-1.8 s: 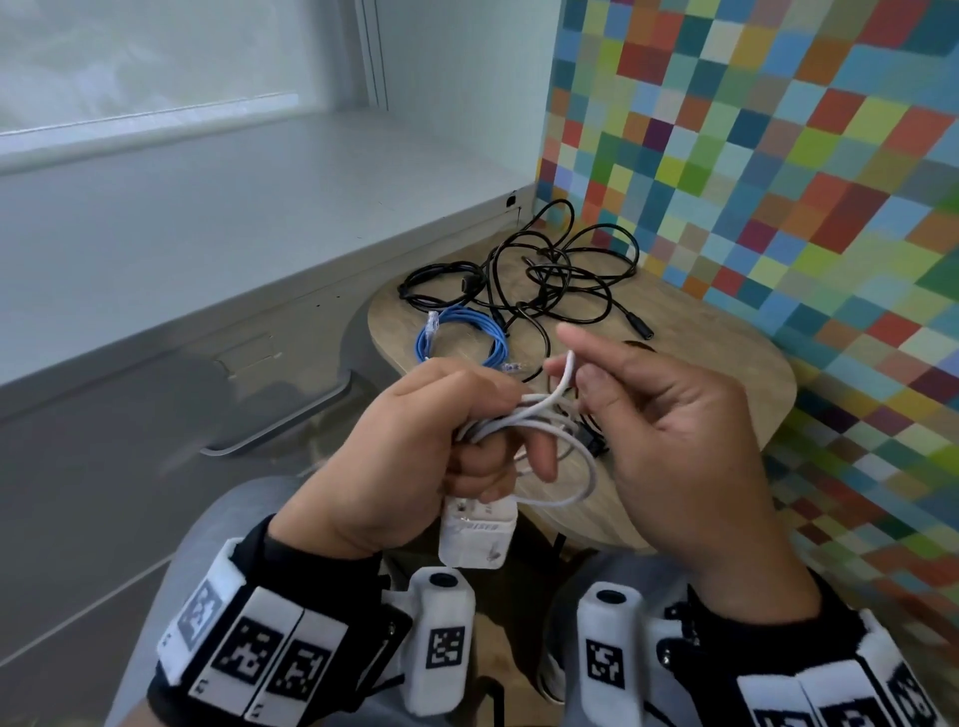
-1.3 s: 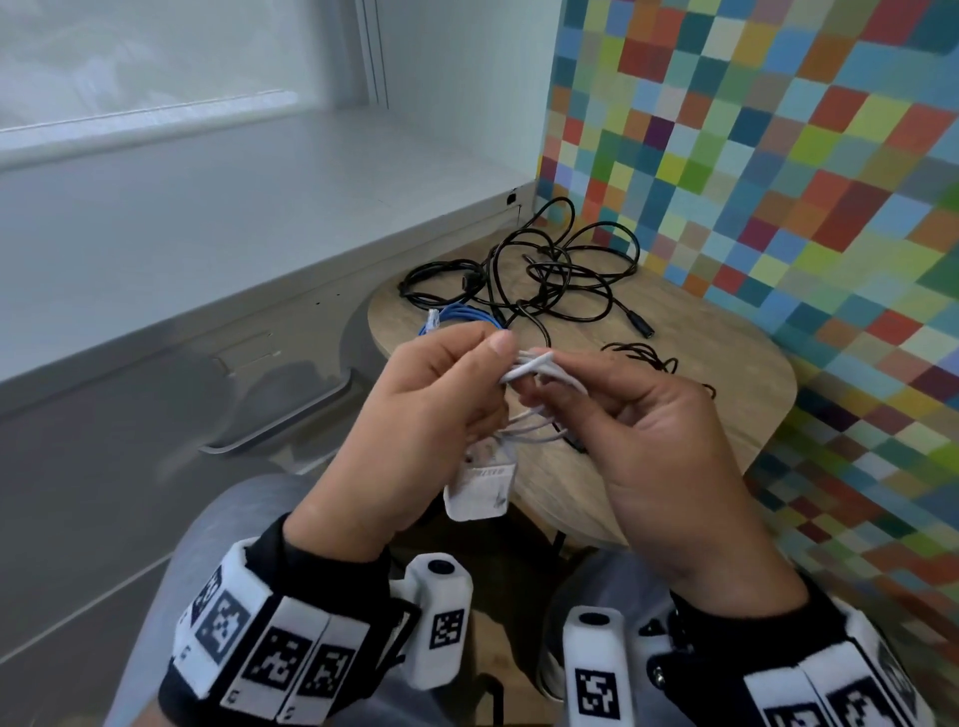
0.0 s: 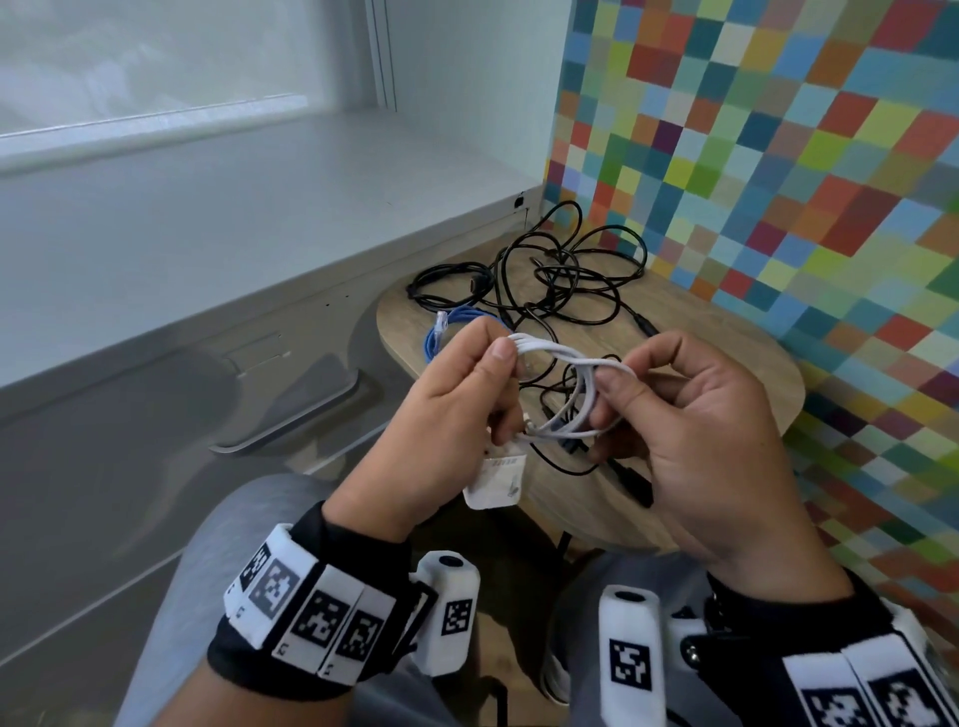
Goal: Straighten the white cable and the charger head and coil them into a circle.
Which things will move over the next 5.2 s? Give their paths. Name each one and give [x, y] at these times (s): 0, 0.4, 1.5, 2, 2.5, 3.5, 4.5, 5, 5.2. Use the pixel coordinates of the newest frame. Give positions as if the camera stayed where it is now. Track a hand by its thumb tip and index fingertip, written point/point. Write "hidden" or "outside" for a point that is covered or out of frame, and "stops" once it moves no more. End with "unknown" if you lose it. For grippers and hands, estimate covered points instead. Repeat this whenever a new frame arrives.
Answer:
white cable with charger head: [542, 426] [530, 422] [562, 395] [549, 404] [537, 389] [542, 381] [580, 403] [548, 389] [547, 390]
left hand: [505, 346]/[517, 381] [493, 340]/[505, 375] [519, 310]/[531, 360] [500, 312]/[526, 359] [480, 301]/[513, 348] [485, 305]/[514, 324] [545, 331]/[554, 377] [489, 314]/[514, 347] [495, 318]/[522, 351]
right hand: [604, 370]/[609, 387] [611, 393]/[623, 392] [617, 364]/[595, 356] [575, 388]/[577, 346] [588, 390]/[594, 332] [613, 372]/[586, 338] [637, 348]/[610, 315] [560, 402]/[572, 322] [567, 419]/[591, 377]

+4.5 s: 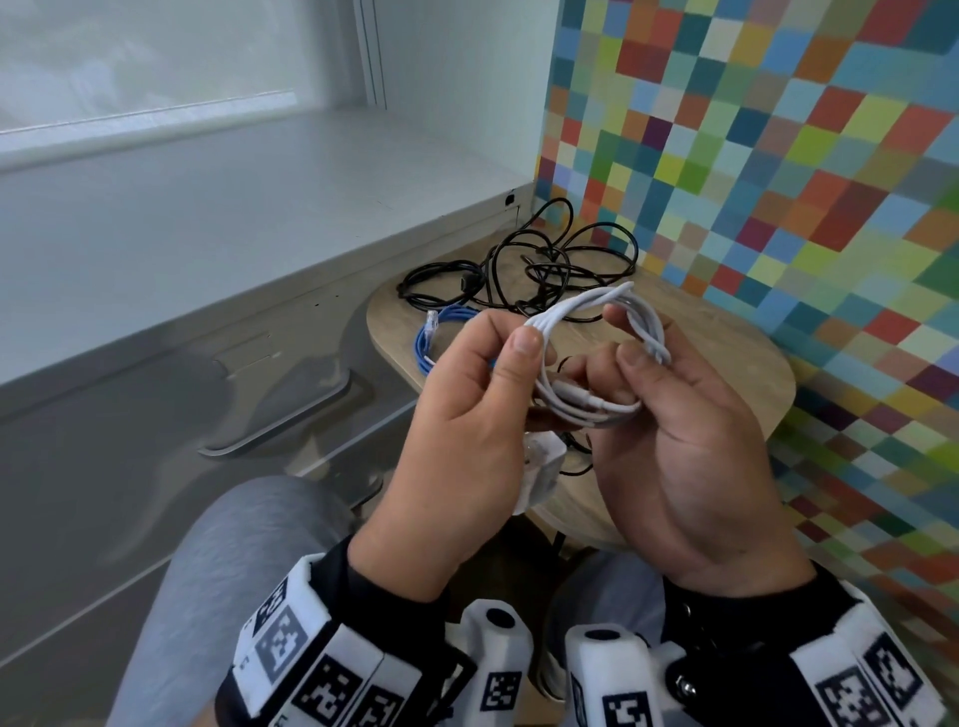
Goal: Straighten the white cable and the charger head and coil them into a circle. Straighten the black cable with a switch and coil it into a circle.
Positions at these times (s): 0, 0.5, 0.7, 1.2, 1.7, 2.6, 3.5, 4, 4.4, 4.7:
white cable with charger head: [569, 402] [538, 388] [535, 389] [554, 380] [492, 324] [531, 409] [582, 457] [569, 452] stops
thin black cable with a switch: [578, 454] [578, 454] [578, 454] [578, 454] [578, 454] [578, 454] [578, 454] [687, 384] [737, 297] [646, 221]
left hand: [533, 329]/[543, 376] [476, 313]/[503, 347] [482, 317]/[511, 351] [529, 342]/[544, 350] [447, 301]/[457, 307] [487, 388]/[486, 349] [529, 398]/[528, 383] [579, 440]/[586, 419] [559, 405]/[559, 361] [584, 391]/[528, 270]
right hand: [626, 346]/[599, 313] [549, 401]/[560, 320] [556, 418]/[580, 376] [585, 384]/[604, 363] [483, 489]/[504, 350] [588, 393]/[576, 379] [658, 385]/[652, 381] [680, 421]/[654, 347] [773, 266]/[782, 253] [693, 224]/[727, 222]

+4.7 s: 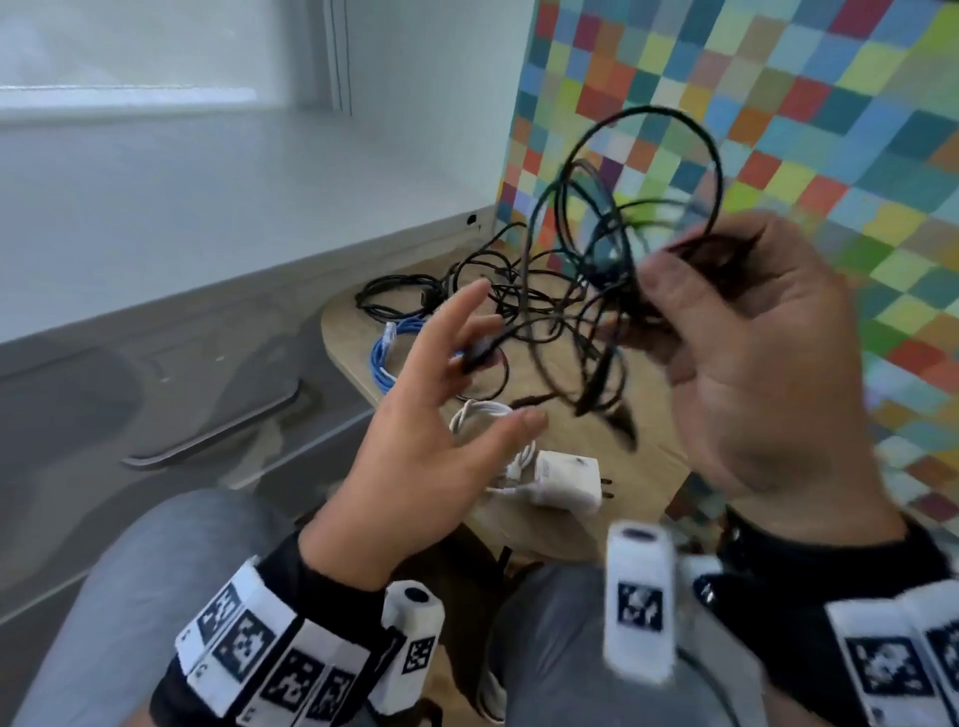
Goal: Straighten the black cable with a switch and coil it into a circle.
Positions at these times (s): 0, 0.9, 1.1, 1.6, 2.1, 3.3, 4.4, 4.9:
thin black cable with a switch: [607, 270] [550, 349] [561, 352] [541, 369] [557, 384] [530, 390] [494, 415] [526, 382]
left hand: [536, 408]/[488, 290] [426, 347]/[436, 304] [476, 380]/[443, 307] [424, 345]/[459, 363] [327, 310]/[331, 315] [412, 313]/[456, 321] [288, 291]/[297, 288] [329, 174]/[409, 146]
right hand: [639, 261]/[668, 263] [630, 349]/[630, 347] [640, 350]/[641, 352] [628, 358]/[631, 338] [691, 356]/[719, 314] [562, 409]/[555, 336] [674, 387]/[686, 343] [545, 493]/[533, 468]

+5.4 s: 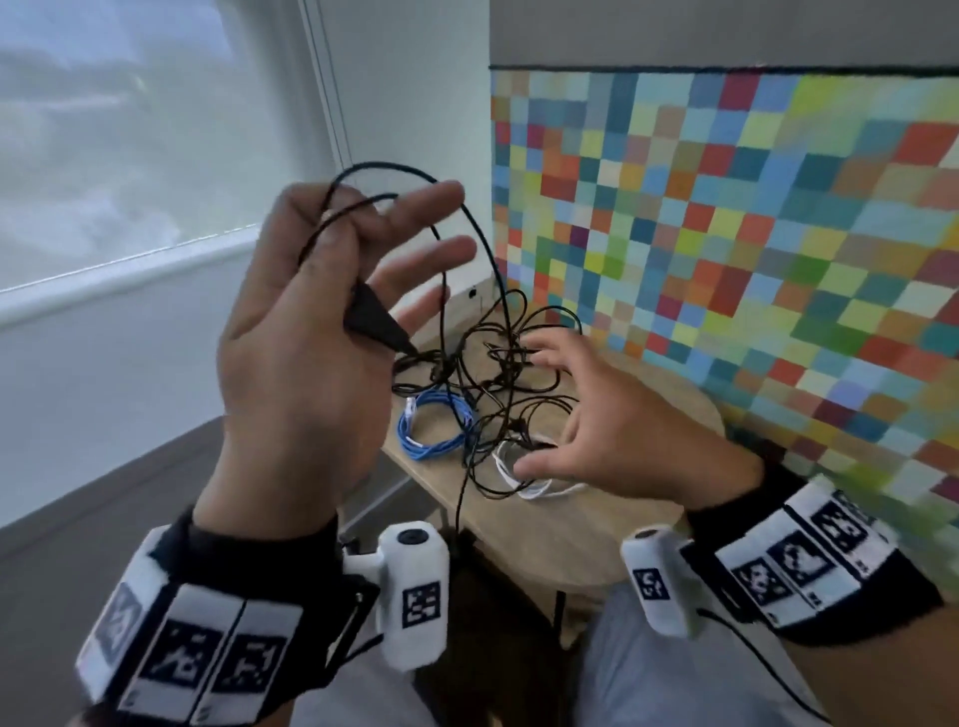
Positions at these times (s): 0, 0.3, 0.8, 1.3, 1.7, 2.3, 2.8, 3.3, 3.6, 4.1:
thin black cable with a switch: [506, 397] [546, 380] [466, 434] [369, 566] [411, 473] [429, 467] [438, 523] [446, 512] [442, 562] [461, 584]
left hand: [344, 238]/[374, 240] [316, 242]/[345, 252] [296, 414]/[325, 413] [300, 561]/[351, 564] [256, 470]/[268, 460] [237, 443]/[258, 478] [429, 498]/[432, 531] [360, 510]/[367, 457] [429, 526]/[430, 551] [357, 533]/[357, 478]
right hand: [511, 468]/[518, 344] [520, 373]/[521, 378] [473, 366]/[456, 382] [381, 543]/[367, 444] [438, 481]/[410, 507] [496, 484]/[474, 503] [457, 510]/[446, 521] [458, 513]/[442, 506] [451, 518]/[441, 517] [464, 531]/[437, 518]

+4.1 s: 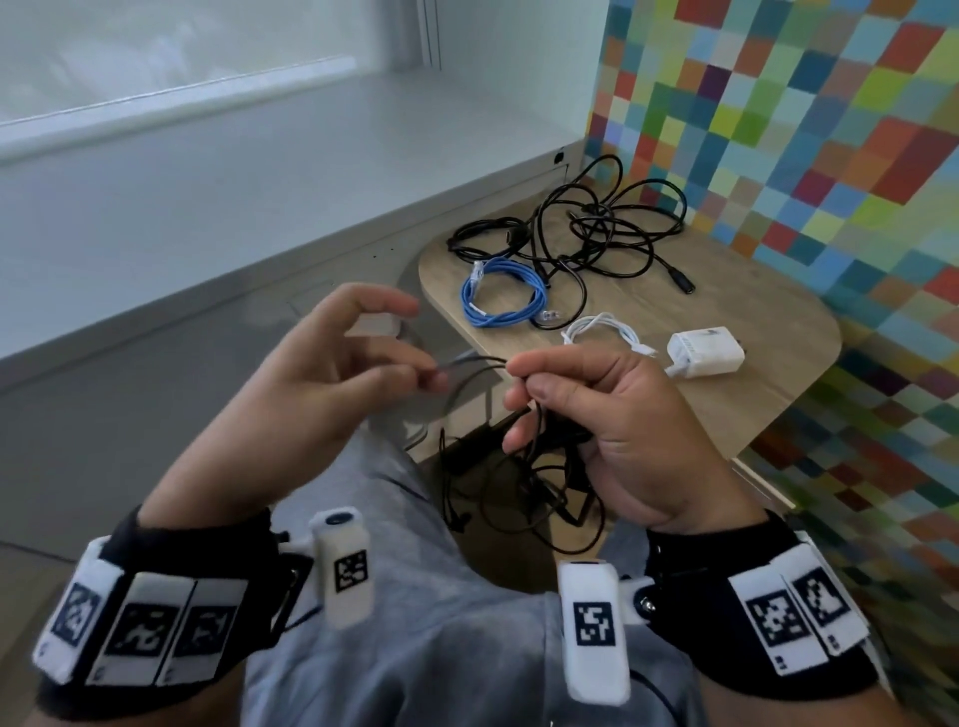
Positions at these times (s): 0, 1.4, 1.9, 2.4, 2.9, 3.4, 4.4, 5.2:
thin black cable with a switch: [524, 442] [487, 402] [482, 419] [479, 425] [494, 419] [467, 423] [479, 419] [538, 343]
left hand: [421, 372]/[425, 317] [313, 279]/[353, 327] [364, 292]/[392, 331] [424, 310]/[472, 344] [396, 296]/[456, 317] [252, 265]/[299, 282] [492, 357]/[436, 421] [392, 294]/[362, 360]
right hand: [535, 389]/[507, 373] [566, 357]/[537, 351] [566, 356]/[524, 349] [501, 416]/[496, 409] [514, 408]/[537, 400] [519, 425]/[499, 378] [467, 434]/[476, 334] [546, 357]/[537, 344]

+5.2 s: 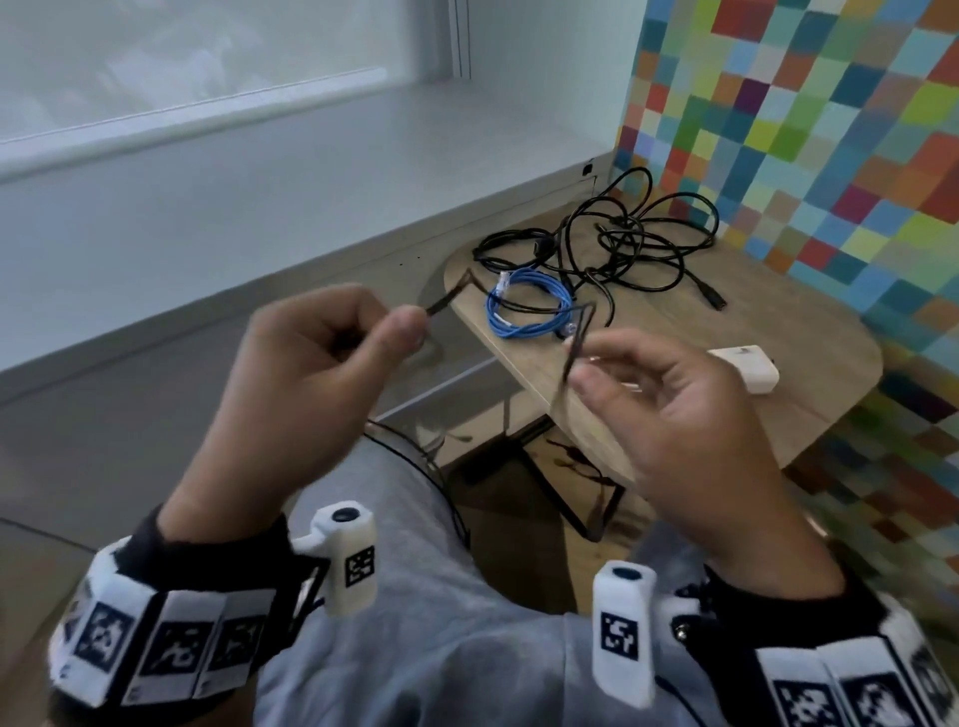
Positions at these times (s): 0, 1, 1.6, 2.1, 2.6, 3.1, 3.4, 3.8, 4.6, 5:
thin black cable with a switch: [569, 360] [488, 403] [517, 379] [514, 384] [498, 351] [527, 433] [543, 419] [523, 384] [476, 353] [490, 367]
left hand: [424, 306]/[392, 371] [428, 336]/[429, 370] [458, 357]/[440, 419] [506, 408]/[473, 445] [387, 323]/[354, 382] [505, 372]/[506, 417] [530, 399]/[510, 441] [453, 376]/[437, 437] [371, 297]/[385, 338] [422, 319]/[439, 362]
right hand: [576, 374]/[567, 360] [593, 366]/[618, 274] [599, 431]/[572, 360] [574, 366]/[562, 411] [622, 372]/[593, 366] [505, 456]/[494, 450] [524, 452]/[521, 453] [639, 372]/[645, 361] [546, 417]/[537, 426] [491, 440]/[497, 395]

